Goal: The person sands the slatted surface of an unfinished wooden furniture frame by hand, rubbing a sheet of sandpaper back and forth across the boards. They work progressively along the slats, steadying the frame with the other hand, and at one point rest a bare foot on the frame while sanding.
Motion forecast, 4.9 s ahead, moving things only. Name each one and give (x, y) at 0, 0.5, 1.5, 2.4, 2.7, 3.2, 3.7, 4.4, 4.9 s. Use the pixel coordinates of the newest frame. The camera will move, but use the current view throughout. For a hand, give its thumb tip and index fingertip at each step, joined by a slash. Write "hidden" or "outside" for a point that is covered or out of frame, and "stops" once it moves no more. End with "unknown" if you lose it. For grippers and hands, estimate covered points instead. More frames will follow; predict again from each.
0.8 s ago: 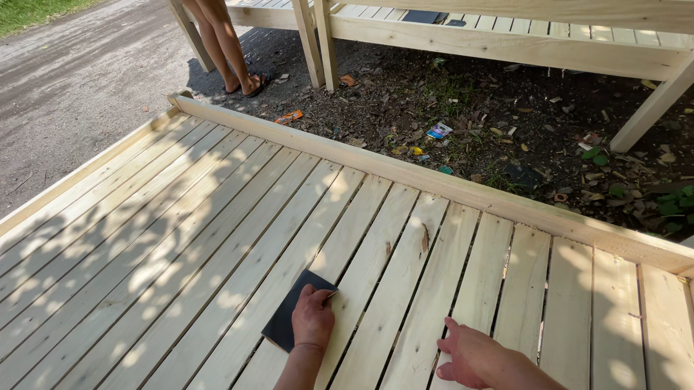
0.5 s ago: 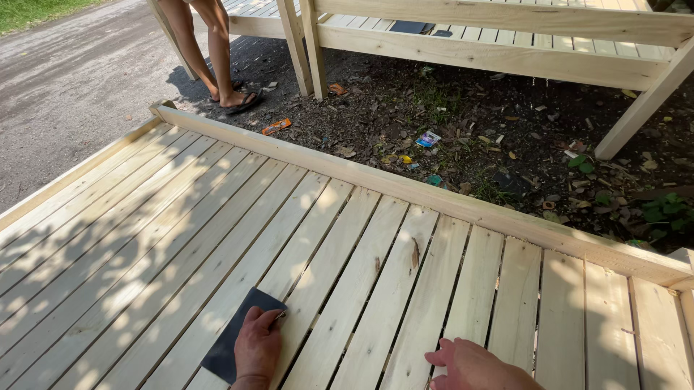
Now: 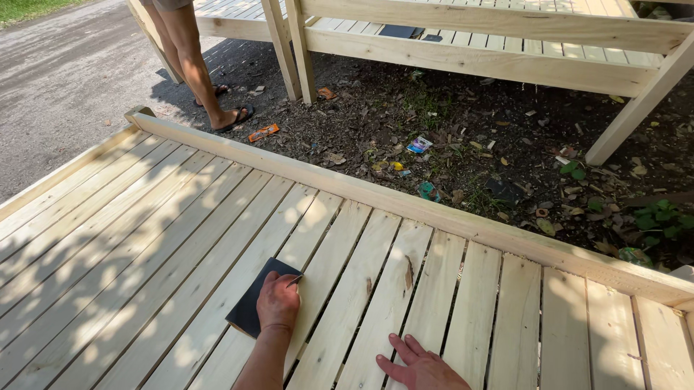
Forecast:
dark sandpaper sanding block: (264, 298) (226, 352) (288, 261) (312, 225) (252, 317) (309, 231) (229, 358) (232, 353) (253, 321)
left hand: (294, 284)/(297, 278) (262, 339)/(263, 329) (317, 249)/(318, 243) (335, 214)/(337, 207) (286, 308)/(286, 300) (332, 221)/(336, 216) (263, 339)/(266, 330) (267, 339)/(270, 331) (284, 307)/(287, 297)
right hand: outside/(382, 362) (394, 389)/(383, 367) (387, 329)/(375, 292) (381, 321)/(374, 298) (397, 324)/(377, 289) (387, 322)/(377, 296) (423, 336)/(390, 308) (430, 371)/(412, 361) (447, 386)/(413, 358)

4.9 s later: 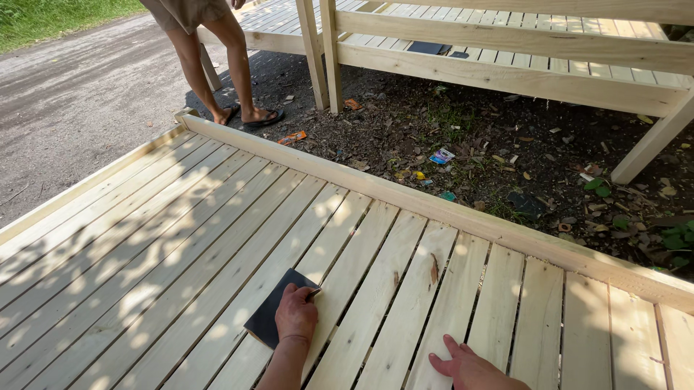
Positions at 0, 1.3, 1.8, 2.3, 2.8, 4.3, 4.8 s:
dark sandpaper sanding block: (282, 309) (254, 345) (280, 311) outside (246, 356) (237, 367) (241, 362)
left hand: (311, 298)/(314, 290) (287, 333)/(289, 325) (308, 302)/(311, 295) (263, 365)/(265, 357) (281, 345)/(283, 336) (271, 353)/(276, 340) (274, 357)/(280, 340)
right hand: (465, 387)/(431, 358) outside/(434, 384) outside/(435, 373) (446, 381)/(446, 372) outside/(440, 371) outside/(430, 366) outside/(429, 376)

